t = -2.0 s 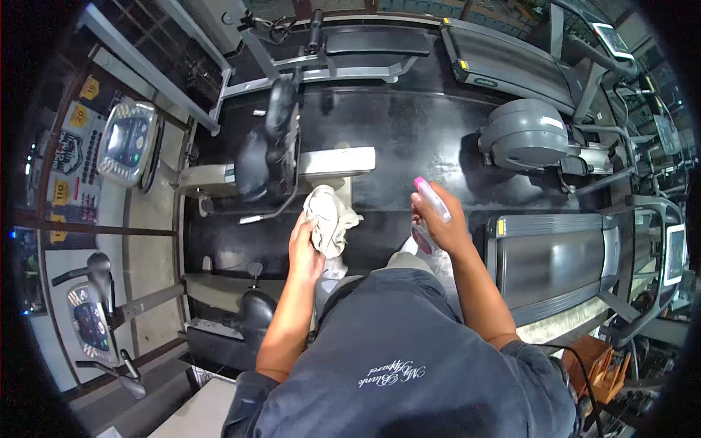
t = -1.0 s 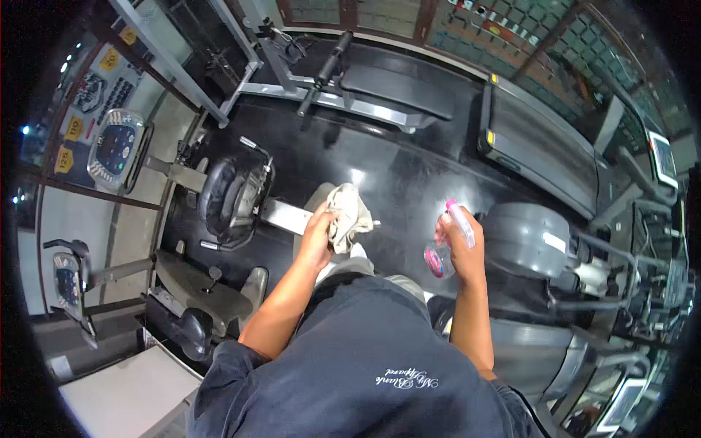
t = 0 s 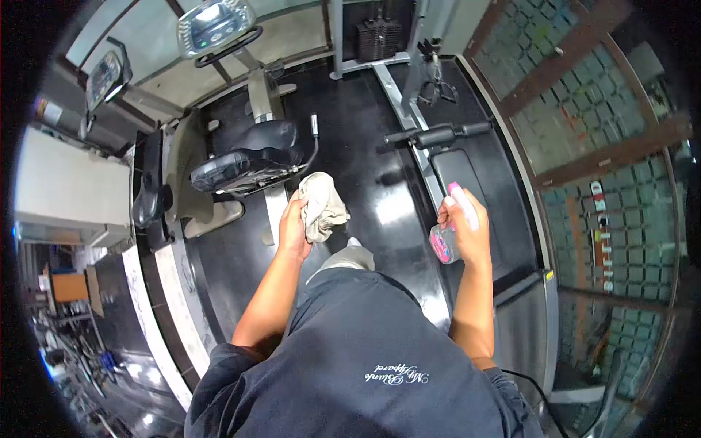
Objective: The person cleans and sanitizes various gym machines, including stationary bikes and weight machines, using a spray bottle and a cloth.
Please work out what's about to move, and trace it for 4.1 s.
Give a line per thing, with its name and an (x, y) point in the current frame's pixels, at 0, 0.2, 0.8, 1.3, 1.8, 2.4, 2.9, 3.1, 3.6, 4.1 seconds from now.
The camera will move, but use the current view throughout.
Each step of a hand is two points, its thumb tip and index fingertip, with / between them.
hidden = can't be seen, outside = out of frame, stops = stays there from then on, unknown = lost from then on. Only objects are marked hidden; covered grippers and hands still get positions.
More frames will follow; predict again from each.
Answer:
off-white cleaning cloth: (322, 206) (320, 180) (306, 137) (298, 117) (261, 91) (248, 89) (260, 97) (257, 103) (249, 110) (251, 99)
clear spray bottle with pink nozzle: (452, 222) (440, 173) (396, 80) (350, 47) (292, 30) (247, 33) (233, 47) (233, 52) (233, 58) (225, 66)
left hand: (303, 197)/(312, 184) (300, 172)/(308, 159) (291, 137)/(291, 129) (289, 120)/(286, 118) (251, 94)/(251, 93) (242, 94)/(239, 98) (258, 98)/(253, 110) (255, 106)/(250, 116) (249, 113)/(243, 122) (251, 96)/(248, 107)
right hand: (448, 200)/(445, 203) (434, 150)/(432, 157) (381, 69)/(382, 75) (333, 44)/(336, 48) (279, 31)/(282, 34) (237, 39)/(240, 41) (223, 54)/(227, 57) (223, 60)/(229, 62) (225, 67)/(231, 68) (222, 75)/(224, 76)

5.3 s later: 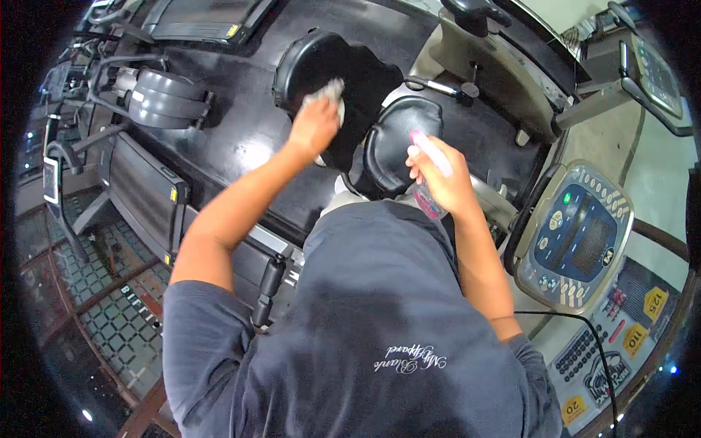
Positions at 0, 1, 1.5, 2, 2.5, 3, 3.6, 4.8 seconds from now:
off-white cleaning cloth: (330, 99) (349, 46) (365, 52) (367, 86) (370, 98) (382, 97) (395, 52) (352, 141)
clear spray bottle with pink nozzle: (428, 174) (433, 180) (439, 183) (445, 183) (449, 176) (450, 174) (449, 177) (441, 194)
left hand: (330, 123)/(333, 111) (342, 68)/(343, 61) (357, 68)/(357, 62) (358, 100)/(361, 96) (368, 119)/(368, 116) (378, 111)/(377, 109) (404, 70)/(404, 67) (345, 159)/(344, 154)
right hand: (414, 153)/(411, 156) (420, 160)/(420, 168) (426, 164)/(427, 173) (433, 165)/(435, 174) (439, 163)/(440, 172) (441, 165)/(442, 169) (442, 170)/(442, 172) (431, 179)/(434, 189)

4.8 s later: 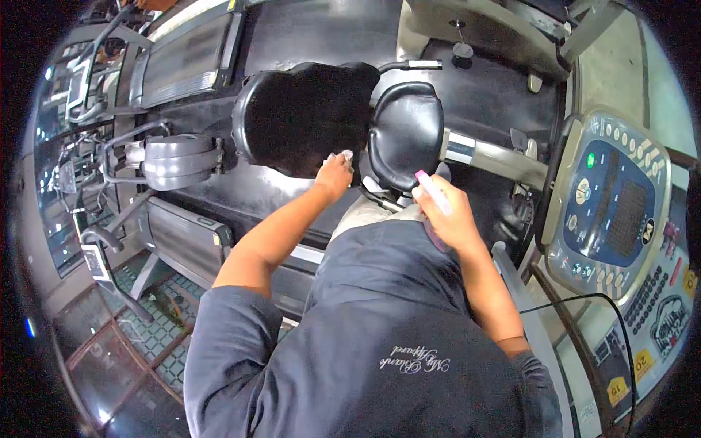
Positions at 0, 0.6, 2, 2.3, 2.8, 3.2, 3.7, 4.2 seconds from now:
off-white cleaning cloth: (345, 159) (325, 132) (350, 157) (352, 131) (360, 156) (354, 87) (367, 135) (361, 168)
left hand: (344, 180)/(342, 175) (329, 157)/(327, 150) (352, 180)/(352, 176) (351, 143)/(351, 139) (363, 175)/(361, 174) (357, 102)/(357, 99) (366, 149)/(364, 148) (366, 188)/(364, 187)
right hand: (416, 193)/(424, 201) (412, 194)/(419, 198) (415, 201)/(422, 205) (413, 201)/(420, 205) (411, 203)/(420, 207) (418, 202)/(426, 206) (420, 207)/(423, 209) (409, 206)/(417, 209)

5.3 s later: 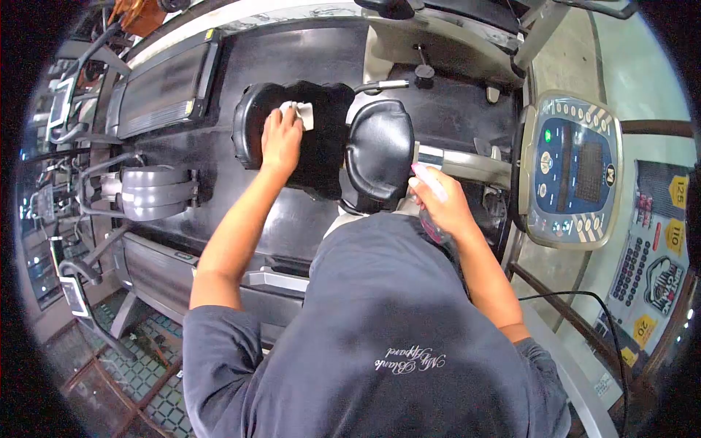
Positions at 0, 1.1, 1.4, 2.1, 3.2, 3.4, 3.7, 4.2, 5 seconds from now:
off-white cleaning cloth: (298, 114) (320, 163) (321, 145) (341, 163) (362, 136) (376, 132) (374, 155) (370, 152) (383, 104)
clear spray bottle with pink nozzle: (428, 199) (440, 181) (421, 186) (404, 189) (394, 175) (396, 175) (398, 177) (401, 181) (405, 187)
left hand: (298, 131)/(296, 126) (319, 178)/(319, 175) (321, 158)/(320, 155) (339, 176)/(340, 172) (365, 143)/(360, 137) (379, 148)/(381, 139) (368, 168)/(373, 159) (368, 165)/(369, 153) (390, 114)/(389, 104)
right hand: (413, 182)/(415, 187) (423, 165)/(421, 164) (410, 163)/(412, 175) (399, 173)/(401, 183) (389, 160)/(390, 168) (393, 160)/(393, 169) (395, 162)/(394, 171) (397, 169)/(397, 174) (402, 175)/(401, 182)

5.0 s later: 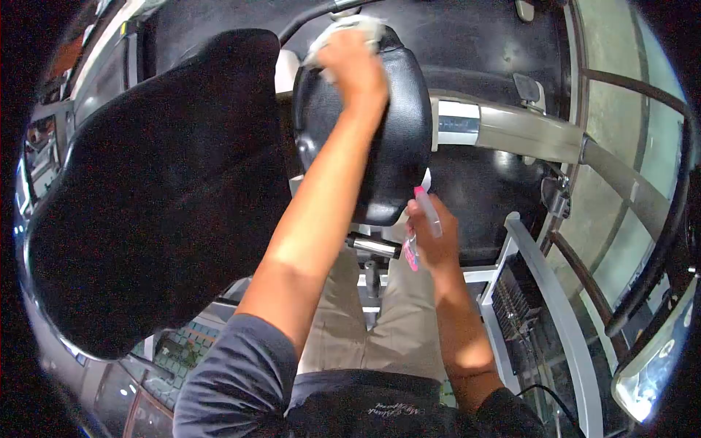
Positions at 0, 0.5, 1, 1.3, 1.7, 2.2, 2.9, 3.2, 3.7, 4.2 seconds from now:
off-white cleaning cloth: (348, 38) (318, 64) (314, 93) (374, 86) (316, 124) (365, 120) (323, 170) (340, 153) (334, 295) (330, 173)
clear spray bottle with pink nozzle: (422, 227) (421, 225) (421, 230) (416, 247) (425, 248) (429, 267) (411, 268) (413, 271) (392, 260) (412, 265)
left hand: (369, 57)/(361, 36) (336, 76)/(328, 58) (328, 117)/(320, 99) (387, 114)/(386, 94) (333, 143)/(323, 129) (372, 149)/(372, 132) (339, 193)/(334, 177) (364, 177)/(359, 159) (331, 303)/(331, 291) (344, 195)/(335, 179)
right hand: (413, 203)/(412, 211) (413, 201)/(411, 207) (417, 205)/(413, 214) (416, 222)/(412, 227) (420, 228)/(418, 233) (430, 246)/(425, 251) (414, 245)/(408, 249) (421, 246)/(415, 251) (378, 241)/(385, 242) (406, 245)/(406, 248)

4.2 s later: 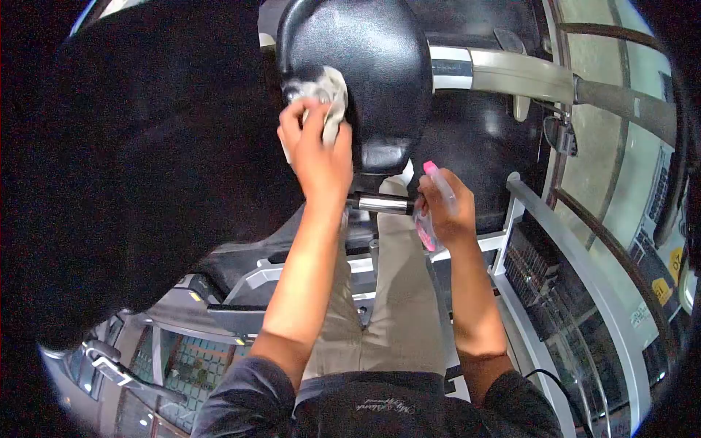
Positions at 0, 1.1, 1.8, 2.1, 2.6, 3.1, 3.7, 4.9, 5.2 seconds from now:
off-white cleaning cloth: (323, 101) (322, 101) (325, 37) (396, 53) (392, 23) (345, 1) (347, 25) (488, 60) (509, 62)
clear spray bottle with pink nozzle: (434, 205) (444, 207) (450, 214) (452, 217) (456, 216) (471, 202) (459, 178) (471, 182) (485, 171)
left hand: (341, 127)/(329, 106) (328, 129)/(326, 107) (345, 58)/(333, 41) (393, 87)/(395, 61) (396, 49)/(394, 28) (345, 20)/(337, 4) (354, 49)/(343, 34) (490, 72)/(490, 63) (508, 72)/(510, 62)
right hand: (423, 180)/(423, 187) (438, 182)/(435, 192) (443, 192)/(440, 197) (447, 193)/(443, 203) (452, 194)/(448, 202) (467, 179)/(463, 188) (456, 160)/(449, 168) (471, 166)/(464, 176) (489, 154)/(479, 163)

